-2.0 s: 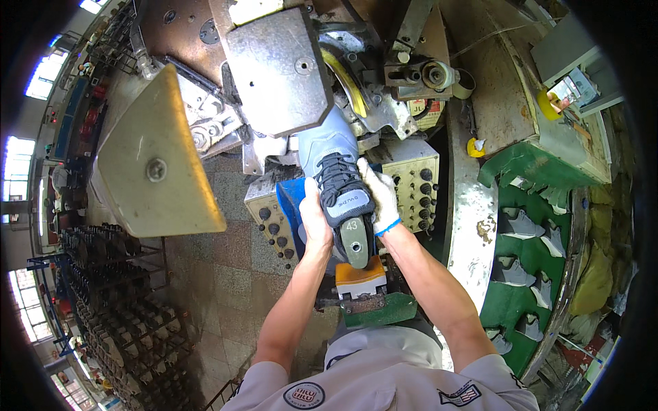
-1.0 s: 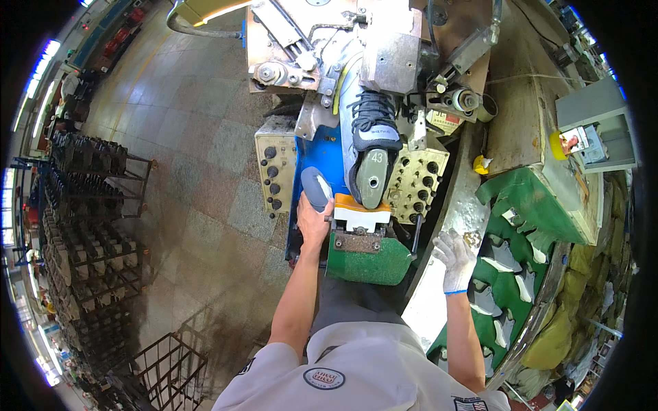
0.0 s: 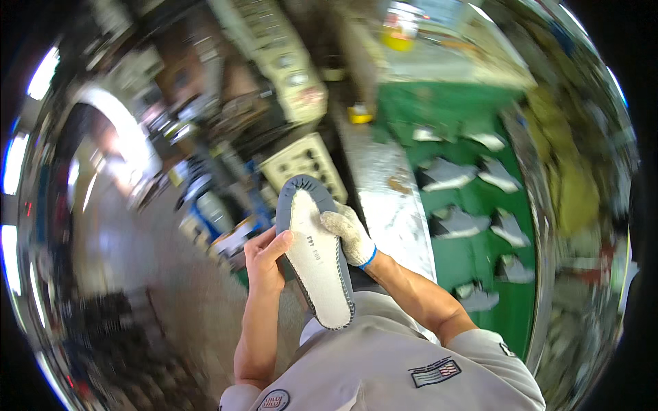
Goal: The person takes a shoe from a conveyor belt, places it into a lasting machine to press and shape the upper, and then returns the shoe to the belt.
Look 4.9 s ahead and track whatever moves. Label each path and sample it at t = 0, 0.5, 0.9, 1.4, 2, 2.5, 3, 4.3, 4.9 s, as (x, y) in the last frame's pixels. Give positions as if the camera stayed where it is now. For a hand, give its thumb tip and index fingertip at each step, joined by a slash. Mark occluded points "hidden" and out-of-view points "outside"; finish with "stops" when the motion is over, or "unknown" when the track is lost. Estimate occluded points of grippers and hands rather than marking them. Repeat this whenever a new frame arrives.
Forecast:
grey shoe on a last: (314, 250) (475, 272) stops
grey shoe on a last: (209, 206) (209, 206) (209, 206) hidden hidden hidden hidden (399, 243) (480, 283)
grey shoe on a last: (460, 222) (460, 222) (449, 222) (271, 218) (211, 184) (215, 188) (225, 184) hidden hidden
grey shoe on a last: (514, 270) (514, 270) (514, 270) (514, 270) (514, 270) (514, 270) (514, 270) (514, 270) (515, 285)
left hand: (286, 237)/(293, 226) (392, 245)/(386, 236) (351, 244)/(348, 238) (227, 201)/(231, 200) (192, 190)/(208, 184) (193, 189)/(213, 184) (209, 202)/(219, 197) (201, 216)/(176, 214) (234, 179)/(223, 178)
right hand: (324, 221)/(307, 210) (464, 240)/(473, 249) (450, 229)/(444, 223) (289, 192)/(277, 196) (219, 159)/(218, 159) (226, 161)/(222, 175) (247, 161)/(243, 170) (429, 224)/(420, 218) (511, 289)/(510, 302)

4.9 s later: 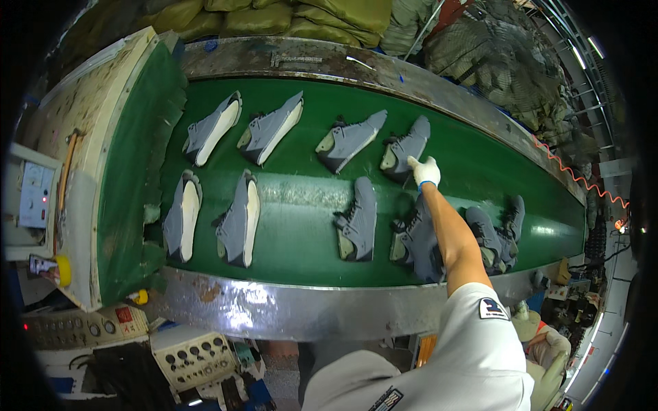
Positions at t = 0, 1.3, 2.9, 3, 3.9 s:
grey shoe on a last: hidden hidden outside (282, 407) outside
grey shoe on a last: (406, 147) outside outside outside hidden
left hand: outside outside outside/(265, 406) (269, 406)/(274, 401) outside
right hand: (408, 158)/(425, 161) outside (188, 396)/(185, 390) (195, 397)/(191, 387) outside

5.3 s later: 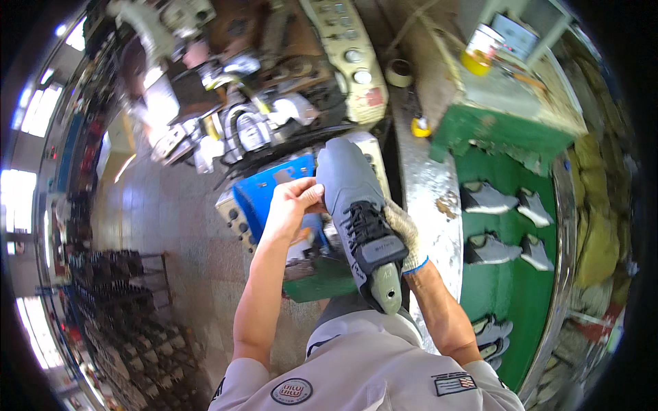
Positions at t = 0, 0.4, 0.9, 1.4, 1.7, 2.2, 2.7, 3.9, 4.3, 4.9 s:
grey shoe on a last: hidden hidden hidden hidden hidden (295, 253) (318, 265) hidden hidden hidden
grey shoe on a last: (360, 221) (271, 182) (255, 176) (251, 178) (246, 181) (246, 181) (246, 181) hidden hidden hidden
grey shoe on a last: (491, 249) (491, 249) (491, 249) (491, 249) (491, 249) (491, 249) (491, 249) (453, 245) (290, 204) (252, 171)
left hand: (323, 187)/(328, 186) (237, 174)/(234, 167) (238, 176)/(259, 172) (242, 178)/(264, 178) (270, 209)/(269, 200) (293, 264)/(280, 249) (282, 278)/(291, 271) (293, 213)/(292, 207) (260, 190)/(260, 185) (241, 178)/(262, 174)
right hand: (387, 210)/(373, 198) (285, 159)/(283, 156) (272, 152)/(269, 154) (280, 153)/(272, 161) (313, 157)/(302, 160) (382, 204)/(376, 192) (340, 245)/(320, 226) (471, 245)/(444, 233) (318, 181)/(307, 184) (277, 152)/(272, 153)

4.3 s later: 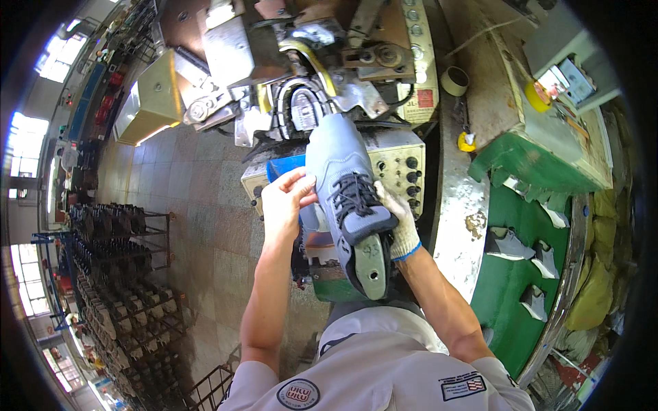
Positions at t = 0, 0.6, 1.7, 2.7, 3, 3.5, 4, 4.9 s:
grey shoe on a last: hidden hidden hidden (265, 269) (368, 278) (518, 331) (518, 331) hidden
grey shoe on a last: (350, 203) (311, 155) (307, 167) (307, 167) (307, 167) (295, 150) (331, 219) hidden
grey shoe on a last: (509, 245) (509, 245) (509, 245) (509, 245) (509, 245) (509, 245) (507, 261) (315, 160)
left hand: (312, 177)/(310, 170) (287, 157)/(311, 157) (302, 184)/(313, 178) (272, 258)/(264, 246) (350, 264)/(342, 240) (298, 170)/(279, 154) (275, 223)/(273, 212) (281, 161)/(272, 141)
right hand: (380, 182)/(365, 182) (338, 138)/(329, 137) (384, 152)/(372, 151) (412, 232)/(402, 213) (394, 262)/(374, 222) (494, 292)/(500, 302) (502, 271)/(499, 261) (344, 142)/(339, 133)

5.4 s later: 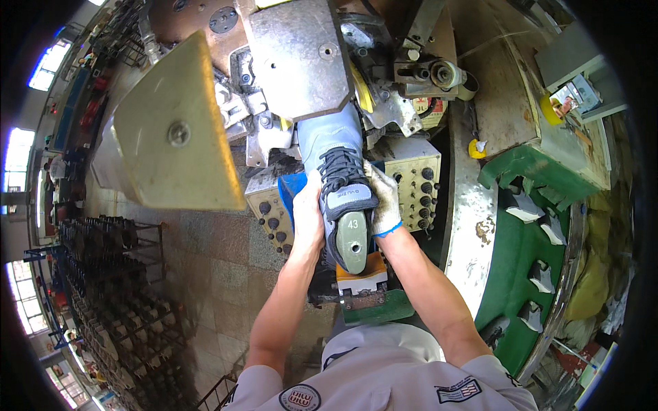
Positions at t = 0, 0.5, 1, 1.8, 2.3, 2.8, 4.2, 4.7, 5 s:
grey shoe on a last: hidden hidden (340, 228) (381, 287) (481, 310) (474, 317) hidden hidden hidden
grey shoe on a last: (531, 315) (531, 315) (531, 315) (531, 315) (531, 315) (524, 326) (343, 187) (337, 185) (340, 190)
left hand: (311, 174)/(333, 172) (320, 179)/(338, 176) (349, 242)/(326, 229) (407, 326)/(397, 290) (316, 179)/(268, 165) (265, 226)/(251, 214) (301, 171)/(290, 154) (307, 171)/(332, 175) (310, 173)/(334, 173)
right hand: (368, 165)/(355, 159) (368, 157)/(358, 169) (468, 226)/(448, 213) (436, 288)/(408, 268) (514, 294)/(512, 303) (526, 321)/(522, 322) (373, 169)/(365, 150) (366, 167)/(355, 162) (367, 167)/(353, 171)

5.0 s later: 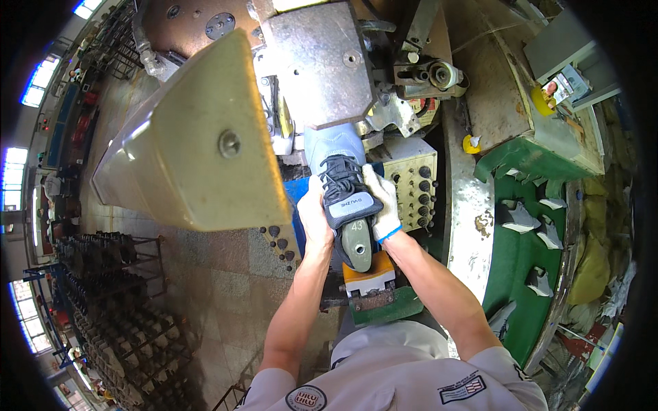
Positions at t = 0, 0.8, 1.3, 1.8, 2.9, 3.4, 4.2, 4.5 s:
grey shoe on a last: hidden (335, 235) (303, 303) (450, 290) (509, 347) stops
grey shoe on a last: (538, 282) (538, 282) (538, 282) (538, 282) (545, 293) (443, 258) (339, 184) (341, 187)
left hand: (312, 178)/(335, 177) (349, 245)/(326, 238) (310, 320)/(289, 297) (465, 271)/(460, 268) (468, 271)/(462, 263) (412, 217)/(409, 217) (305, 183)/(333, 183) (308, 181)/(334, 183)
right hand: (367, 168)/(354, 174) (471, 236)/(461, 225) (448, 277)/(434, 244) (489, 264)/(472, 259) (534, 304)/(532, 292) (476, 245)/(454, 231) (368, 164)/(355, 155) (368, 165)/(354, 167)

